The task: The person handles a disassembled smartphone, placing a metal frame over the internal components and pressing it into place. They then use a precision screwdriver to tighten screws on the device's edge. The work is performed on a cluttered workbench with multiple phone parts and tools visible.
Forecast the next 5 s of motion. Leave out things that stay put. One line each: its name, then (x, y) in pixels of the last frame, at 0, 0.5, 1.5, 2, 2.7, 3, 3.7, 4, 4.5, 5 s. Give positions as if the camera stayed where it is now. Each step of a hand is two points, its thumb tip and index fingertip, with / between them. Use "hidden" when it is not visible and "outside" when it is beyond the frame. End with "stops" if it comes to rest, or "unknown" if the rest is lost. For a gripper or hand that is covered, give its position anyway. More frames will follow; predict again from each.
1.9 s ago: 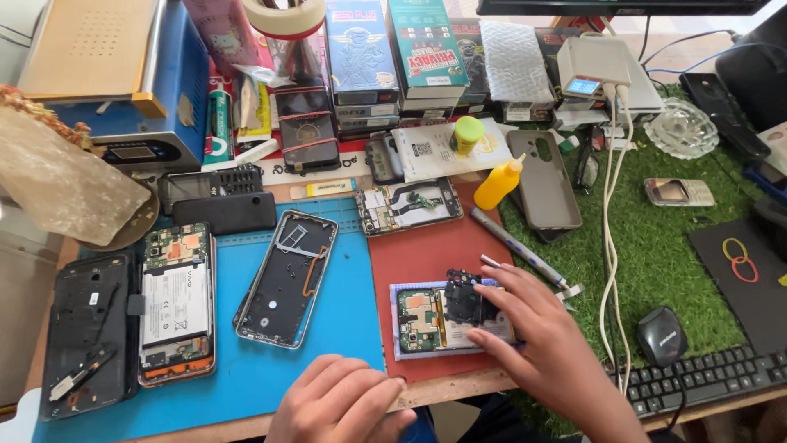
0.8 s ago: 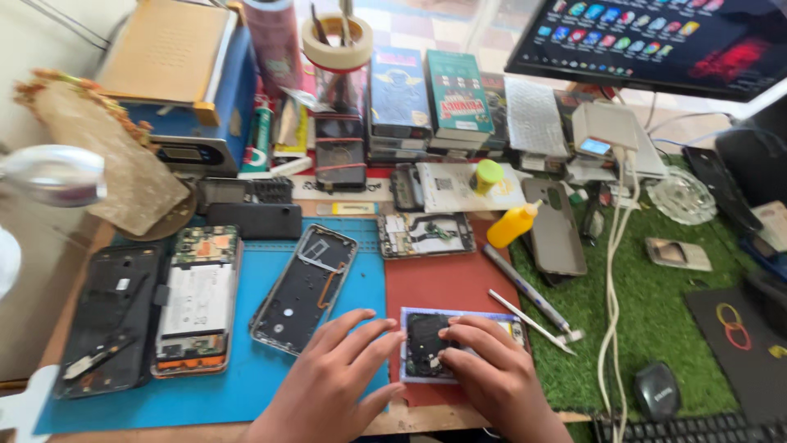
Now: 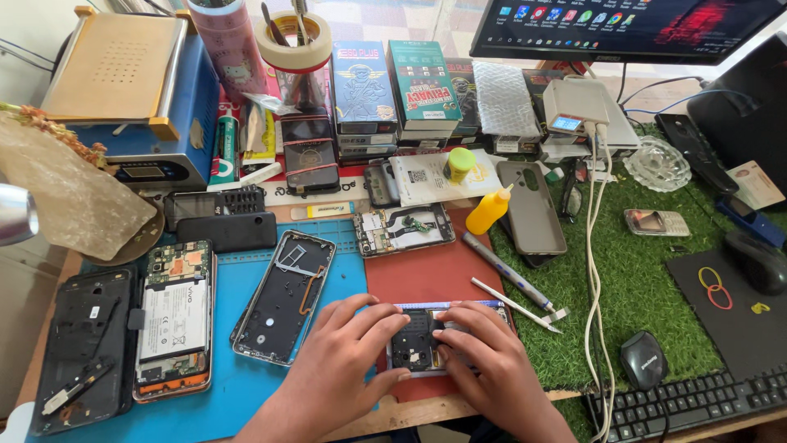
silver metal phone frame: (284, 298) (284, 298) (284, 298) (284, 298) (289, 292) (293, 286) (347, 327) (344, 320) (334, 313) (328, 319)
gray precision screwdriver: (507, 272) (507, 272) (507, 272) (507, 272) (507, 272) (507, 272) (507, 272) (507, 272) (509, 273) (589, 251)
left hand: (404, 377)/(402, 321) (401, 367)/(402, 329) (387, 383)/(400, 354) (407, 403)/(404, 357) (319, 315)/(275, 236) (315, 307)/(273, 228) (374, 358)/(334, 276) (368, 353)/(331, 275) (360, 347)/(325, 274) (368, 374)/(339, 320)
right hand: (443, 354)/(439, 332) (431, 360)/(425, 336) (426, 363)/(424, 337) (482, 324)/(491, 298) (516, 301)/(533, 281) (515, 302)/(533, 283) (512, 301)/(532, 281) (520, 304)/(531, 284) (520, 290)/(526, 275) (567, 280)/(576, 259)

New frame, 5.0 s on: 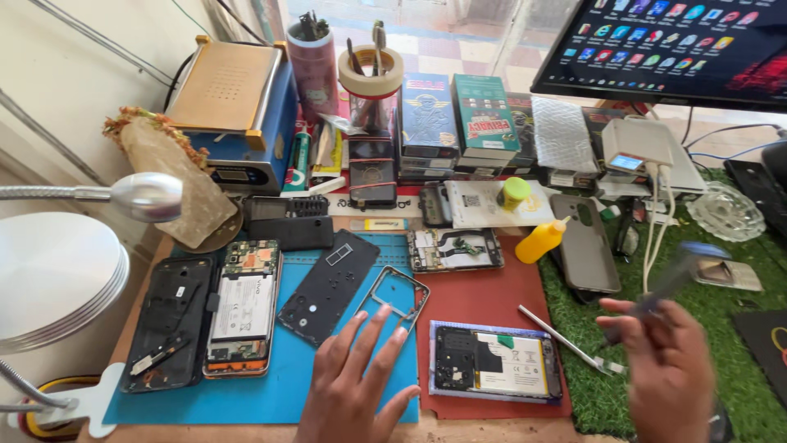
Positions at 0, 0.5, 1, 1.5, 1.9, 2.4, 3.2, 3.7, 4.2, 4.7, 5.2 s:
gray precision screwdriver: (658, 295) (578, 358) (567, 368) (582, 371) (569, 379) (568, 381) (608, 324) (595, 326) (603, 332) stops
left hand: (414, 385)/(393, 327) (320, 315)/(317, 302) (317, 309)/(325, 306) (404, 372)/(403, 370) (441, 394)/(431, 390) (440, 393)/(438, 383) (306, 373)/(315, 337) (316, 317)/(324, 288) (346, 318)/(347, 297) (342, 388)/(355, 370) (337, 395)/(347, 376)
right hand: (629, 323)/(640, 302) (553, 370)/(555, 351) (535, 377)/(544, 354) (558, 379)/(559, 358) (543, 391)/(544, 367) (547, 393)/(547, 367) (621, 347)/(623, 321) (609, 346)/(618, 330) (608, 352)/(622, 338) (603, 353)/(624, 336) (598, 354)/(622, 334)

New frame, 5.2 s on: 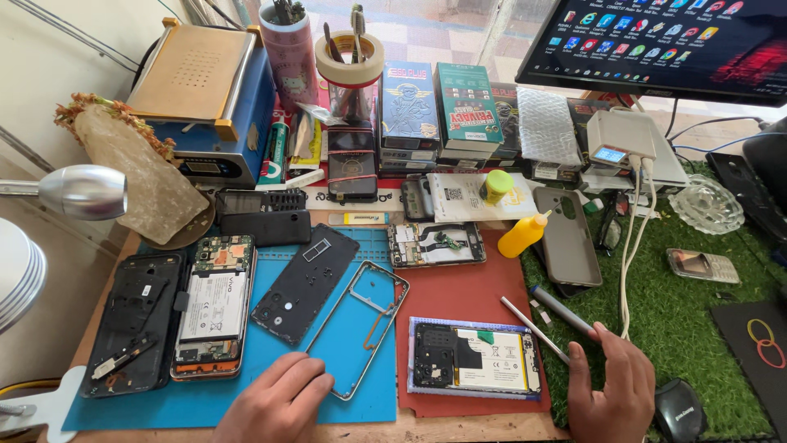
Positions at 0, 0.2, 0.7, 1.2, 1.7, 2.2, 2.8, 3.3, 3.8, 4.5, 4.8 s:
black plastic motherboard cover: (435, 354) (435, 354) (435, 354) (435, 354) (435, 354) (435, 354) (435, 354) (442, 360) (446, 358) (417, 345) (378, 321)
silver metal phone frame: (354, 330) (354, 328) (352, 326) (352, 325) (353, 324) (433, 353) (537, 379) (585, 388) (583, 390) (556, 387) (494, 370)
left hand: (314, 398)/(323, 378) (315, 398)/(322, 377) (314, 397)/(324, 375) (324, 397)/(329, 379) (329, 390)/(330, 376) (393, 429)/(380, 430) (468, 409)/(456, 399) (441, 399)/(457, 338) (438, 424)/(463, 358) (421, 384)/(440, 320) (386, 364)/(397, 309)
right hand: (575, 346)/(598, 326) (576, 346)/(598, 329) (573, 346)/(599, 328) (573, 346)/(600, 327) (573, 346)/(600, 328) (477, 409)/(456, 375) (536, 428)/(517, 376) (581, 438)/(604, 383) (582, 439)/(610, 385) outside/(585, 380) (509, 424)/(544, 349)

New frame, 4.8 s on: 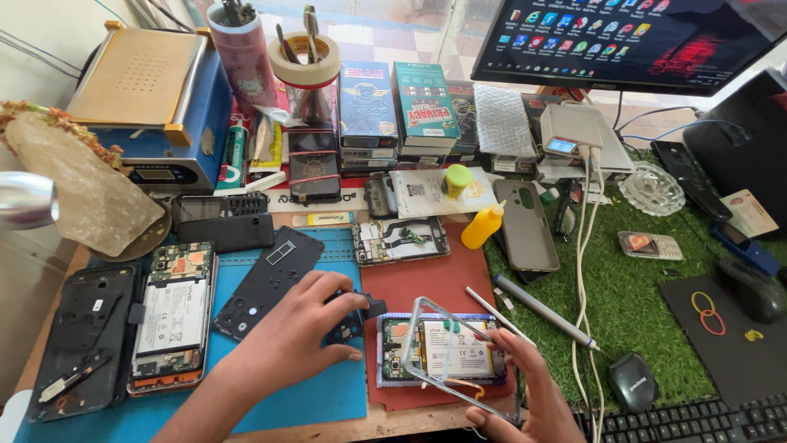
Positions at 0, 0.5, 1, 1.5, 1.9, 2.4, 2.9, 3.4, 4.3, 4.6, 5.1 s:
silver metal phone frame: (461, 359) (444, 346) (438, 352) (440, 352) stops
left hand: (353, 360)/(363, 305) (400, 428)/(391, 381) (410, 435)/(396, 372) (408, 434)/(391, 383) (408, 437)/(392, 387) (412, 438)/(395, 387) (416, 441)/(401, 383) outside/(407, 382) (419, 440)/(406, 378) (418, 441)/(403, 380) (417, 442)/(403, 354)
right hand: (477, 410)/(507, 334) (459, 392)/(477, 299) (457, 401)/(474, 303) (456, 399)/(474, 301) (458, 398)/(474, 299) (460, 395)/(476, 299) (461, 395)/(478, 297) (464, 391)/(479, 295) (465, 390)/(482, 296) (465, 391)/(484, 296) (464, 400)/(482, 302)

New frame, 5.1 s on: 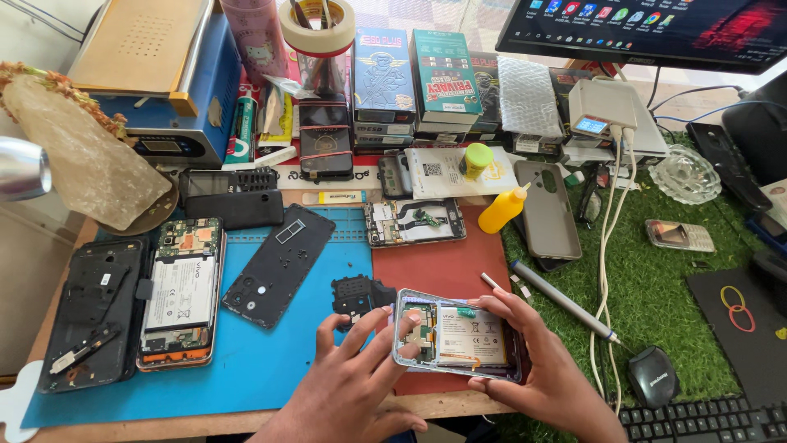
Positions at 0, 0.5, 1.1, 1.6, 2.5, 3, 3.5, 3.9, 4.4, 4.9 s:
left hand: (426, 427)/(414, 339) (425, 428)/(410, 351) (425, 427)/(408, 374) (428, 421)/(413, 368) (431, 428)/(409, 377) (429, 428)/(418, 376) (429, 426)/(421, 370) (419, 414)/(400, 361) (381, 352)/(412, 315) (380, 347)/(408, 314)

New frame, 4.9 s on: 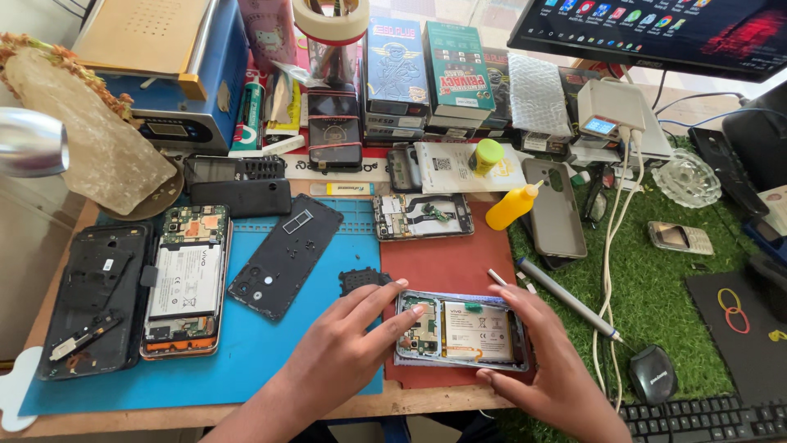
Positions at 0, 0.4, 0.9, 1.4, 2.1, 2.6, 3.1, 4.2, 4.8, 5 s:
silver metal phone frame: (462, 330) (465, 318) (465, 321) (463, 318) (460, 315) (459, 320) (453, 322) stops
right hand: (486, 374)/(507, 292) (455, 388)/(456, 371) (453, 374)/(448, 355) (440, 360)/(445, 351) (440, 361)/(439, 346) (444, 368)/(445, 351) (449, 368)/(447, 355) (435, 357)/(441, 353) (443, 365)/(438, 348) (446, 365)/(441, 348)

